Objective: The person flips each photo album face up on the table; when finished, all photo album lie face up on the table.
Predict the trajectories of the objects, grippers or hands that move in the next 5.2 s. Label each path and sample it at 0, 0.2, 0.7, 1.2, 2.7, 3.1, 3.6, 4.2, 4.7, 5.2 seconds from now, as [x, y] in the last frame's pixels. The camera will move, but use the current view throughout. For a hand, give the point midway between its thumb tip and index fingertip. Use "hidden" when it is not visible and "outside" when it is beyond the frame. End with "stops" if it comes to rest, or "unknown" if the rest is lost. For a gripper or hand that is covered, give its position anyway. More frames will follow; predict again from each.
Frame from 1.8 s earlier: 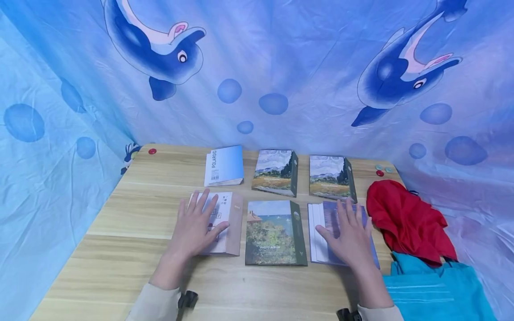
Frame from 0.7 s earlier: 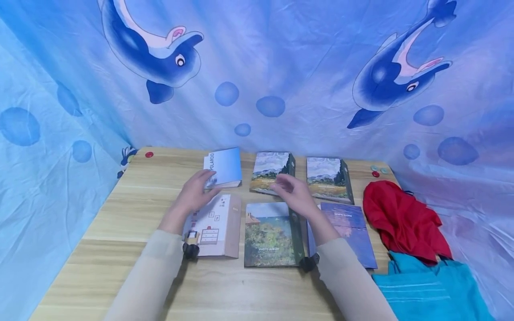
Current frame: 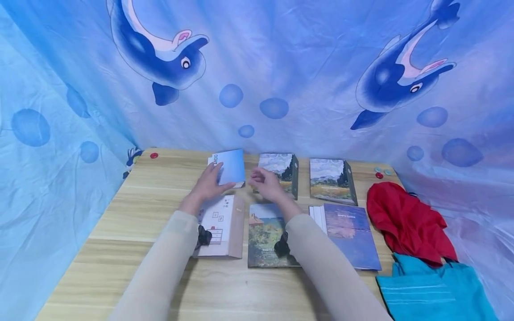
blue and white Polaroid photo album: [227, 168] [227, 168] [230, 171] [230, 171] [237, 161] [238, 160] [235, 161] [230, 161] [223, 166] [224, 168]
left hand: [222, 173] [220, 175] [220, 180] [221, 179] [228, 171] [228, 170] [226, 173] [221, 168] [207, 171] [202, 176]
right hand: [244, 176] [240, 178] [236, 183] [236, 185] [234, 172] [233, 170] [233, 168] [229, 174] [227, 183] [227, 189]

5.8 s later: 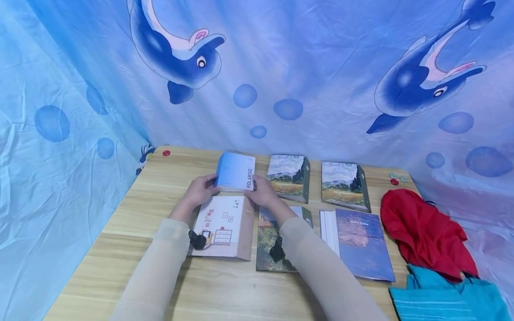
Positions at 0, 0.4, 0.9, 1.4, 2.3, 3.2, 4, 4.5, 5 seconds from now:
left hand: [212, 181] [213, 180] [215, 180] [225, 172] [267, 186] [282, 188] [283, 186] stops
right hand: [243, 182] [241, 183] [243, 184] [266, 179] [303, 184] [301, 191] [301, 190] [300, 187] [296, 185]

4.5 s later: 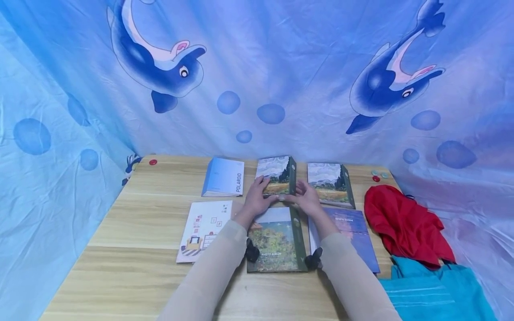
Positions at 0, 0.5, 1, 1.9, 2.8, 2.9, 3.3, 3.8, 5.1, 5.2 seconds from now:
wheat field painting photo album: [275, 177] [277, 174] [282, 171] [283, 169] [276, 170] [274, 170] [270, 173] [274, 181] stops
left hand: [269, 186] [270, 185] [274, 184] [274, 183] [271, 177] [269, 177] [261, 180] [257, 189] [264, 180] [268, 180]
right hand: [287, 188] [283, 186] [283, 182] [282, 179] [276, 182] [275, 183] [276, 191] [282, 192] [294, 183] [299, 181]

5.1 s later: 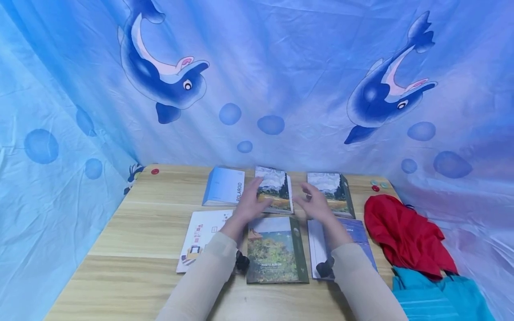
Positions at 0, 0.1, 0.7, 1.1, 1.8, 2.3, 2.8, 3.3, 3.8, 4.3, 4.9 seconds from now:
wheat field painting photo album: [329, 194] [329, 194] [329, 194] [329, 194] [329, 194] [329, 193] [329, 193] [330, 189] [331, 187] [334, 186] [324, 180]
left hand: [265, 188] [269, 188] [291, 198] [308, 207] [315, 208] [313, 209] [315, 209] [317, 208] [318, 208] [323, 206] [316, 188]
right hand: [294, 191] [299, 189] [322, 191] [335, 197] [342, 199] [339, 203] [341, 205] [344, 200] [345, 191] [344, 186] [330, 179]

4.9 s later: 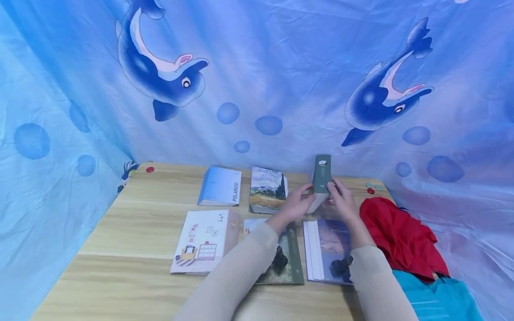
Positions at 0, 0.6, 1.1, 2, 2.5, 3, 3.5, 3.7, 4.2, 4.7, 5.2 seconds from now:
wheat field painting photo album: [321, 181] [308, 180] [307, 184] [317, 189] [321, 192] stops
left hand: [313, 190] [301, 184] [295, 188] [302, 194] [305, 201] [304, 203] [300, 199] [298, 197] [280, 203] [256, 214] [222, 236]
right hand: [327, 180] [308, 192] [309, 199] [328, 202] [332, 205] [332, 204] [329, 198] [326, 195] [309, 198] [298, 207] [282, 212]

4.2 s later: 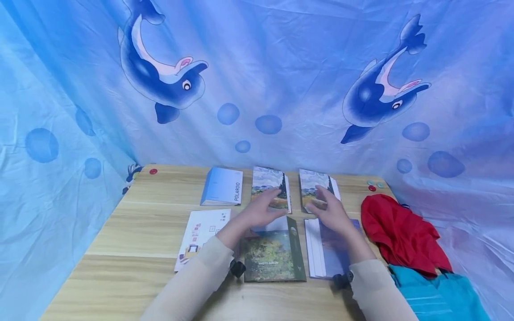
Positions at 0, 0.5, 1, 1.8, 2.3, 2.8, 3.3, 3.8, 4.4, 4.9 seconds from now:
pale pink cartoon photo album: [209, 240] [209, 240] [209, 240] [209, 240] [209, 240] [210, 239] [212, 237] [218, 234] [225, 229] [223, 228]
left hand: [280, 200] [256, 211] [223, 234] [213, 252] [213, 257] [211, 255] [209, 254] [211, 251] [214, 244] [209, 244]
right hand: [308, 196] [298, 205] [282, 209] [250, 227] [233, 237] [227, 240] [230, 240] [231, 235] [230, 233] [225, 238]

